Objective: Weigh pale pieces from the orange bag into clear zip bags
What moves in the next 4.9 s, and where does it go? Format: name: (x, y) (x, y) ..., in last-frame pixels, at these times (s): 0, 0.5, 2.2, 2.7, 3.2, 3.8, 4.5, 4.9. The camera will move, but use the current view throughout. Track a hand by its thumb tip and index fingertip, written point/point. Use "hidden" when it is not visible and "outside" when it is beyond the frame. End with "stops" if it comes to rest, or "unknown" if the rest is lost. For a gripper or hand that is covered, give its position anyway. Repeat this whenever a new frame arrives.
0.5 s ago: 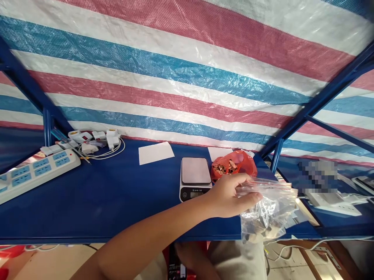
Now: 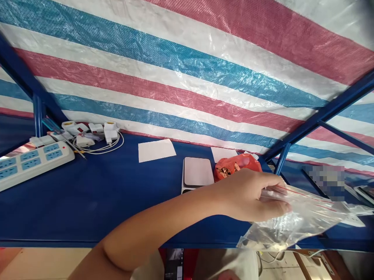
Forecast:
clear zip bag with red seal: (289, 220) (273, 197) (242, 161) (247, 166) (238, 194) (231, 217) (232, 217) (235, 220)
clear zip bag with red seal: (292, 216) (276, 194) (231, 131) (231, 131) (234, 134) (239, 141) (237, 138) (252, 183)
left hand: (302, 221)/(285, 205) (277, 195)/(261, 195) (230, 138)/(224, 147) (230, 140)/(226, 147) (232, 141)/(228, 149) (237, 146)/(229, 155) (236, 144)/(228, 155) (250, 175)/(239, 183)

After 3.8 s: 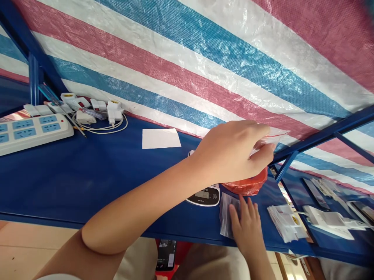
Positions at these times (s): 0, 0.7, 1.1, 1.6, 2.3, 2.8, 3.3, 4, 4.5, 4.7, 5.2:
clear zip bag with red seal: (231, 215) (232, 216) (242, 223) stops
clear zip bag with red seal: (273, 141) (273, 137) (270, 187) (283, 194) (260, 178) (255, 167) (253, 168) (256, 160) (261, 160) (264, 162) (289, 179)
left hand: (269, 146)/(256, 155) (270, 143)/(256, 154) (276, 180)/(262, 187) (250, 180)/(246, 181) (245, 171)/(246, 167) (245, 168)/(246, 163) (245, 168)/(244, 166) (245, 166)/(247, 160) (244, 166)/(246, 161) (245, 166)/(246, 160) (258, 165)/(253, 155)
right hand: (236, 209)/(243, 198) (235, 205)/(245, 198) (274, 205)/(253, 184) (293, 206)/(296, 211) (265, 182)/(270, 181) (258, 172)/(257, 163) (260, 170)/(257, 167) (268, 159)/(264, 158) (278, 155)/(274, 153) (284, 158)/(281, 156) (314, 182)/(322, 185)

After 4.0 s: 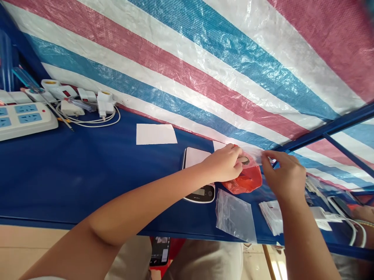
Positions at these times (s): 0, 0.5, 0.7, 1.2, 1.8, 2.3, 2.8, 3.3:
clear zip bag with red seal: (251, 157) (256, 157) (259, 159) (283, 176) (285, 215) (176, 209) (121, 195) (120, 189)
left hand: (242, 163)/(243, 158) (240, 163)/(242, 158) (241, 163)/(242, 157) (254, 163)/(249, 152) (274, 197)/(266, 194) (165, 190)/(154, 181) (112, 192)/(117, 177) (89, 188)/(90, 181)
right hand: (263, 157)/(259, 155) (273, 153)/(269, 151) (278, 156)/(276, 154) (305, 179)/(312, 181) (301, 214)/(306, 220) (258, 243)/(251, 233) outside/(64, 187) (67, 214)/(105, 175)

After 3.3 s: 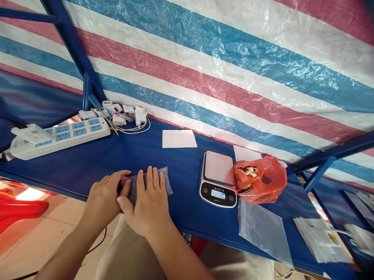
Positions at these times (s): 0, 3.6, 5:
clear zip bag with red seal: (151, 184) (269, 232) (276, 236)
left hand: (130, 180)/(130, 175) (261, 204)/(261, 203) (257, 225)/(253, 206)
right hand: (118, 196)/(140, 170) (289, 262)/outside (319, 233)/(325, 235)

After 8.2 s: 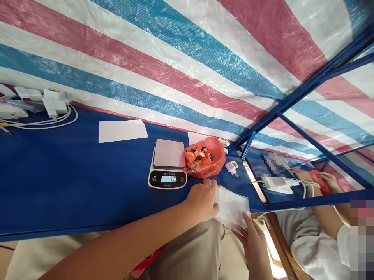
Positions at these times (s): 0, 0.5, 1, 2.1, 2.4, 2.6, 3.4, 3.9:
stack of clear zip bags: (231, 208) (215, 227) (190, 232) (103, 190) (98, 193) (101, 196) (106, 195) (105, 196)
left hand: (216, 205)/(213, 188) (188, 244)/(187, 255) (166, 241)/(167, 235) (76, 202)/(75, 178) (76, 198)/(60, 175) (86, 201)/(72, 175) (83, 198)/(79, 177) (79, 202)/(78, 176)
right hand: (240, 212)/(239, 212) (230, 231)/(228, 228) (196, 240)/(197, 232) (104, 196)/(123, 181) (112, 197)/(129, 182) (110, 199)/(129, 184) (134, 192)/(138, 182) (133, 201)/(131, 175)

